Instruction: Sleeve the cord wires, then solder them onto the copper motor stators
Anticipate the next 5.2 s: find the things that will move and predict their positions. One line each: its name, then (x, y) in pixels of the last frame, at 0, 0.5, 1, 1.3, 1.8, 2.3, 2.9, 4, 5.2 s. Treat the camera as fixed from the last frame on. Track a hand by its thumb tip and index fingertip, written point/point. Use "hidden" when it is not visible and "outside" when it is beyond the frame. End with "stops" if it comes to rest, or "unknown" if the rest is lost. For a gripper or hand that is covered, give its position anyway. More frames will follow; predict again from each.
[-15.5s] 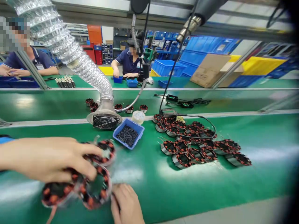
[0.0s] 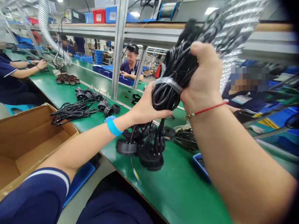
bundle of black cords with housings: (166, 100) (131, 144) (129, 149) (126, 159) (130, 162) stops
black round housing with cord wires: hidden hidden hidden hidden (135, 129) (174, 152) (184, 159) (186, 155) (186, 155)
left hand: (176, 116)/(160, 80) (124, 124)/(125, 123) (140, 146)/(139, 132) (135, 158)/(142, 143) (150, 118)/(146, 121) (169, 147)/(178, 149) (196, 154)/(201, 158) (210, 155)/(202, 155) (207, 153)/(201, 153)

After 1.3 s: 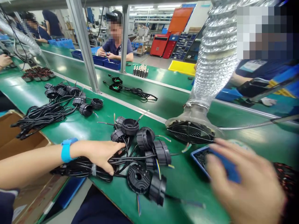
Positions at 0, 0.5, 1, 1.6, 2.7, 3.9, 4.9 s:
bundle of black cords with housings: (110, 167) (117, 168) stops
black round housing with cord wires: hidden (119, 129) (164, 153) (175, 163) (177, 158) stops
small black sleeve tube: hidden hidden hidden hidden (215, 159) (209, 155) (208, 153)
left hand: (112, 173)/(125, 147) (135, 113)/(132, 115) (158, 149)/(169, 148) (190, 156)/(197, 158) (208, 156)/(197, 156) (205, 153)/(197, 154) (202, 151)/(197, 153)
right hand: (202, 159)/(197, 150) (203, 158)/(201, 155) (207, 172)/(202, 170) (209, 170)/(204, 169) (222, 165)/(213, 163) (210, 157)/(208, 157) (212, 155)/(209, 155)

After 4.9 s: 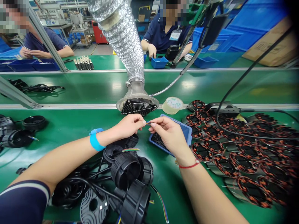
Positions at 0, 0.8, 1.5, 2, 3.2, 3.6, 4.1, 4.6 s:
black round housing with cord wires: (131, 140) (131, 140) (130, 140) (127, 136) (101, 122) (110, 126) hidden hidden
black round housing with cord wires: hidden hidden hidden hidden (91, 138) (101, 135) (111, 143) (100, 138)
small black sleeve tube: (149, 123) (148, 124) (147, 125) (130, 121) (98, 105) hidden hidden hidden
small black sleeve tube: hidden hidden hidden hidden hidden (160, 131) (155, 128) (116, 121)
left hand: (146, 123)/(143, 127) (147, 125)/(143, 128) (145, 125)/(141, 128) (130, 128)/(129, 132) (99, 111)/(93, 111) (105, 131)/(103, 133) (117, 134)/(117, 137) (107, 126)/(107, 129)
right hand: (150, 123)/(151, 124) (152, 125)/(150, 124) (153, 126)/(149, 118) (140, 126)/(140, 121) (160, 133)/(159, 131) (160, 132)/(159, 135) (155, 127)/(157, 129) (115, 119)/(121, 120)

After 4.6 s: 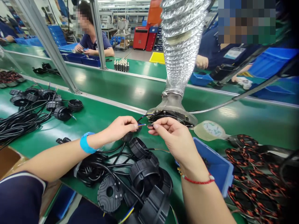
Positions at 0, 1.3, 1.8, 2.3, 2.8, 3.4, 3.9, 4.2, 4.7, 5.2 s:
small black sleeve tube: (150, 125) (144, 128) (146, 126) (147, 126) (146, 128) (141, 126) (144, 126) (141, 128) (137, 130) (136, 134)
left hand: (138, 127)/(137, 130) (138, 127)/(137, 129) (136, 127)/(135, 130) (136, 127)/(136, 130) (137, 129)/(136, 131) (136, 127)/(136, 128) (135, 128)/(135, 130) (136, 128)/(135, 131) (129, 129)/(130, 133) (135, 137)/(134, 139)
right hand: (151, 124)/(154, 126) (144, 128)/(146, 130) (148, 123)/(150, 126) (149, 124)/(150, 127) (147, 125)/(148, 127) (143, 125)/(144, 127) (147, 123)/(148, 125) (143, 126)/(144, 129) (138, 129)/(139, 129) (135, 132)/(137, 134)

